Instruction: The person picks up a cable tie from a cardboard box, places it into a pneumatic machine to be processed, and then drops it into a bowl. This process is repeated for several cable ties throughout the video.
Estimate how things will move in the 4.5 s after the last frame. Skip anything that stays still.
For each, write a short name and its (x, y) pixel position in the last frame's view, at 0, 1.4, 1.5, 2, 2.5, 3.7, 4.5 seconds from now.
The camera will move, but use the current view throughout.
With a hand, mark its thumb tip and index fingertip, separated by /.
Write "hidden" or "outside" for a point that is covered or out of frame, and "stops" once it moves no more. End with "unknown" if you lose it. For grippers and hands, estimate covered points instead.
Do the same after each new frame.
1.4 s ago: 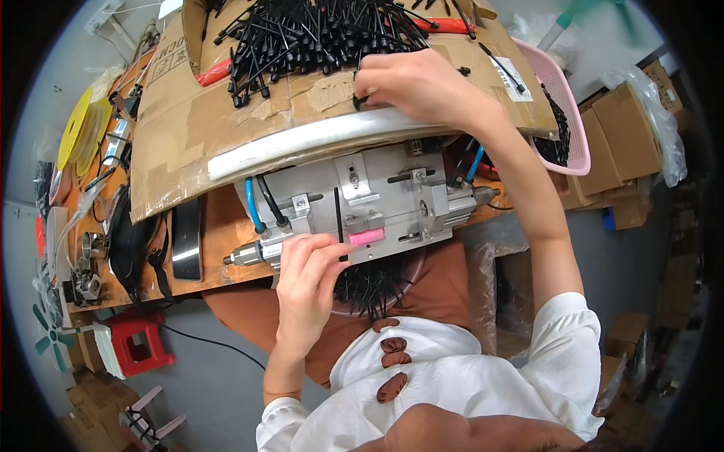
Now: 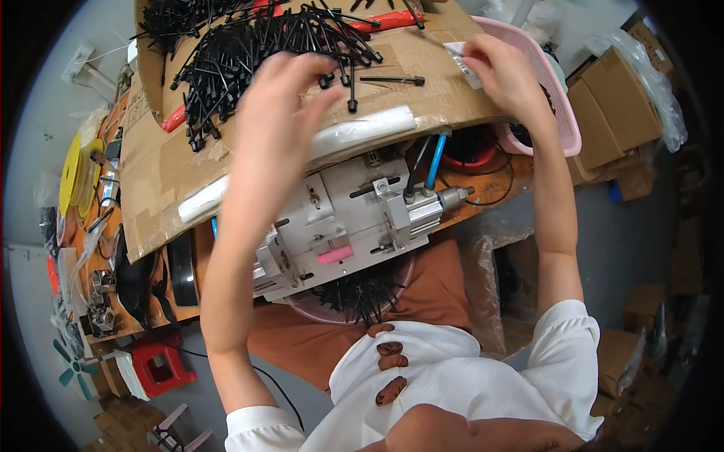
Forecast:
black cable tie: hidden (287, 139) (271, 155) (338, 238) (336, 241) hidden hidden
black cable tie: hidden (323, 44) (332, 28) (419, 89) (424, 166) hidden hidden
black cable tie: hidden hidden hidden (219, 147) (219, 147) (335, 241) hidden
black cable tie: hidden hidden (324, 103) (324, 103) (324, 103) (412, 70) (344, 251)
left hand: (334, 90)/(328, 66) (307, 142)/(286, 130) (284, 168)/(265, 155) (356, 284)/(342, 251) (351, 289)/(340, 250) (353, 290)/(341, 256) (233, 130)/(229, 107)
right hand: (461, 65)/(469, 59) (334, 39)/(328, 30) (358, 26)/(356, 19) (504, 95)/(460, 90) (417, 233)/(418, 205) (403, 56)/(392, 54) (361, 291)/(343, 261)

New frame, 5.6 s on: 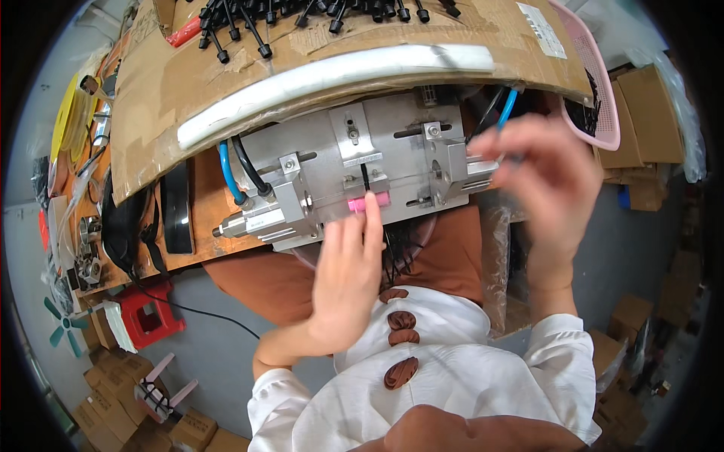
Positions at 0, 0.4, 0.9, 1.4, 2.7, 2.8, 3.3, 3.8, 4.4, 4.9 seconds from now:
black cable tie: (473, 99) (377, 193) (374, 187) hidden hidden hidden hidden hidden hidden hidden
black cable tie: (252, 31) (266, 38) (246, 62) (370, 181) hidden hidden hidden hidden hidden hidden
black cable tie: hidden hidden hidden hidden (373, 184) (371, 179) (380, 210) hidden hidden hidden
black cable tie: hidden hidden hidden hidden hidden hidden (482, 137) (371, 191) hidden hidden
black cable tie: hidden hidden hidden hidden hidden hidden hidden (339, 26) (370, 194) (446, 196)
left hand: (359, 245)/(366, 187) (269, 52)/(270, 33) (249, 141)/(250, 102) (369, 250)/(374, 198) (385, 244)/(377, 199) (383, 238)/(376, 194) (344, 65)/(358, 34) (320, 66)/(329, 48) (373, 250)/(374, 203) (414, 203)/(434, 155)
right hand: (485, 167)/(489, 137) (388, 244)/(380, 211) (396, 242)/(378, 204) outside outside outside (492, 205)/(493, 182) (380, 247)/(373, 208) (416, 241)/(428, 181) (462, 183)/(462, 177)

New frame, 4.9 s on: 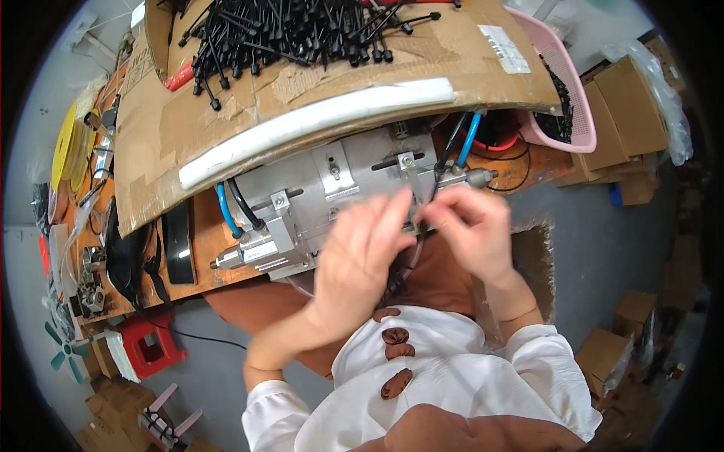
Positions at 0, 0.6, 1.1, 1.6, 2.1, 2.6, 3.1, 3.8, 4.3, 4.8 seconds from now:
black cable tie: hidden (328, 44) (271, 70) (240, 131) (404, 231) hidden hidden hidden hidden hidden
black cable tie: hidden hidden (344, 27) (365, 85) (392, 175) (473, 122) (543, 80) (407, 213) (354, 222) hidden
black cable tie: hidden hidden hidden (245, 90) (245, 90) (267, 102) (328, 240) (351, 216) hidden hidden
black cable tie: hidden hidden hidden hidden hidden hidden hidden (318, 61) (318, 61) (320, 80)
left hand: (389, 230)/(398, 186) (319, 47)/(323, 35) (279, 88)/(280, 70) (257, 196)/(247, 170) (398, 262)/(398, 235) (279, 113)/(260, 100) (334, 269)/(322, 229) (356, 277)/(352, 230) (330, 278)/(320, 230) (273, 65)/(274, 51)
right hand: (431, 207)/(432, 201) (483, 29)/(479, 18) (359, 26)/(346, 18) outside (406, 234)/(406, 203) (586, 76)/(590, 70) (565, 121)/(552, 100) (405, 257)/(408, 222) (366, 271)/(352, 232) (334, 70)/(318, 63)

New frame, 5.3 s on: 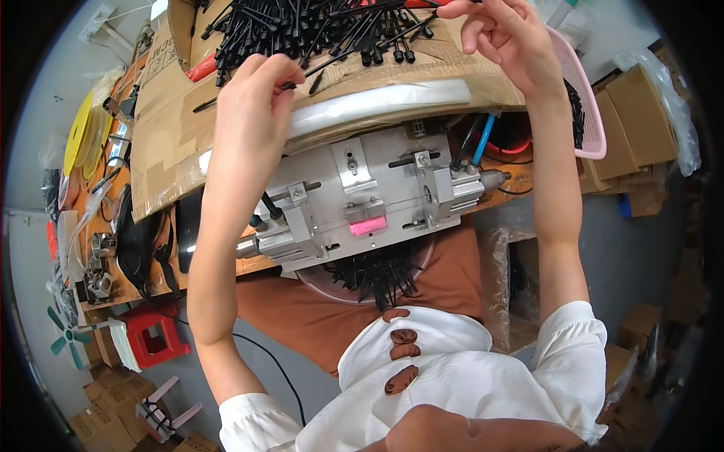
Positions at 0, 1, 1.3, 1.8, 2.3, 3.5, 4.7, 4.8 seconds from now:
black cable tie: (322, 66) (364, 212) (375, 234) hidden hidden hidden hidden hidden
black cable tie: (436, 5) (470, 107) (385, 220) (362, 212) (375, 239) hidden hidden hidden
black cable tie: hidden hidden hidden (300, 59) (356, 214) hidden hidden hidden
black cable tie: (207, 104) (207, 104) (207, 104) (207, 104) (207, 104) hidden (371, 208) (363, 211)
left hand: (286, 93)/(292, 77) (367, 269)/(368, 224) (318, 135)/(335, 93) (296, 100)/(307, 69) (363, 272)/(361, 228) (242, 81)/(221, 83) (370, 273)/(375, 222) (367, 275)/(371, 224)
right hand: outside (469, 193)/(477, 162) (389, 269)/(385, 228) (386, 259)/(370, 219) (384, 7)/(381, 5) (379, 265)/(367, 225) (445, 30)/(440, 18) (463, 87)/(458, 65)

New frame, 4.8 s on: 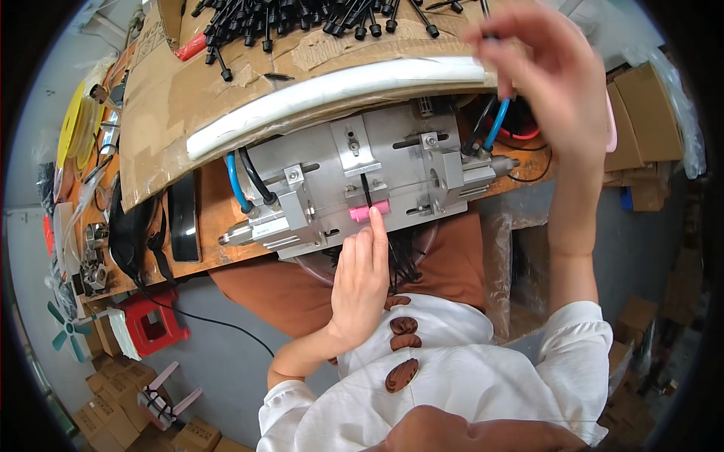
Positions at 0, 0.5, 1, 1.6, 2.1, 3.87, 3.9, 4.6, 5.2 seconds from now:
black cable tie: (486, 16) (371, 205) (377, 233) hidden hidden hidden hidden hidden hidden
black cable tie: (219, 59) (225, 65) (246, 111) (287, 191) (322, 192) hidden hidden hidden hidden
left hand: (369, 261)/(375, 208) (227, 80)/(222, 62) (331, 263)/(338, 219) (316, 236)/(329, 207) (327, 227)/(320, 203) (378, 32)/(387, 23) (371, 36)/(380, 27) (345, 57)/(342, 6) (313, 35)/(318, 26)
right hand: (485, 64)/(480, 40) (384, 253)/(372, 216) (440, 28)/(463, 22) (420, 12)/(429, 0) (336, 157)/(342, 148) (469, 6)/outside (455, 2)/outside (479, 30)/(470, 10) (464, 8)/outside

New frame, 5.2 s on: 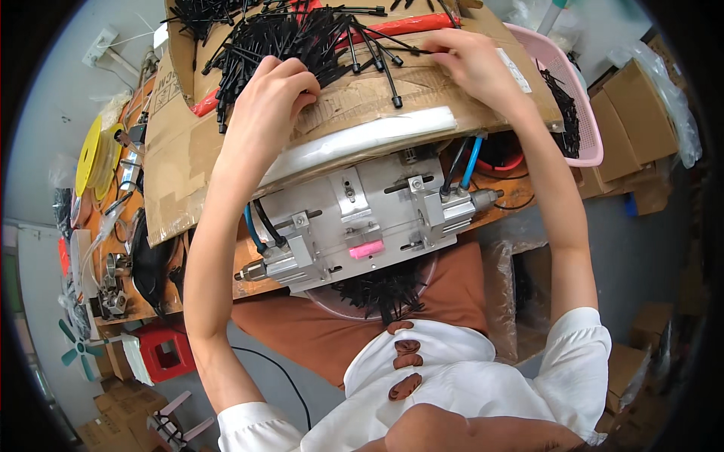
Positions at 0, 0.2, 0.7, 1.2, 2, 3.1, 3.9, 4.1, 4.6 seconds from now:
black cable tie: (303, 95) (292, 120) (304, 195) (366, 230) hidden hidden hidden hidden hidden
black cable tie: hidden (361, 64) (468, 62) (475, 92) (369, 242) hidden hidden hidden hidden
black cable tie: hidden hidden (293, 134) (293, 134) (287, 135) (373, 258) hidden hidden hidden
black cable tie: (388, 77) (388, 77) (388, 77) (388, 77) (388, 77) (392, 237) (366, 250) (366, 250) hidden
black cable tie: hidden hidden hidden hidden hidden hidden (295, 104) (276, 118) (364, 231)
left hand: (306, 98)/(309, 89) (297, 129)/(301, 114) (315, 254)/(320, 219) (375, 283)/(370, 243) (249, 169)/(262, 153) (289, 178)/(296, 144) (287, 144)/(286, 119) (281, 159)/(277, 120) (382, 282)/(370, 246)
right hand: (435, 55)/(427, 44) (375, 60)/(367, 52) (459, 44)/(452, 22) (509, 131)/(487, 108) (380, 285)/(367, 249) (399, 283)/(397, 267) (399, 128)/(392, 111) (379, 48)/(373, 28) (494, 67)/(483, 55)

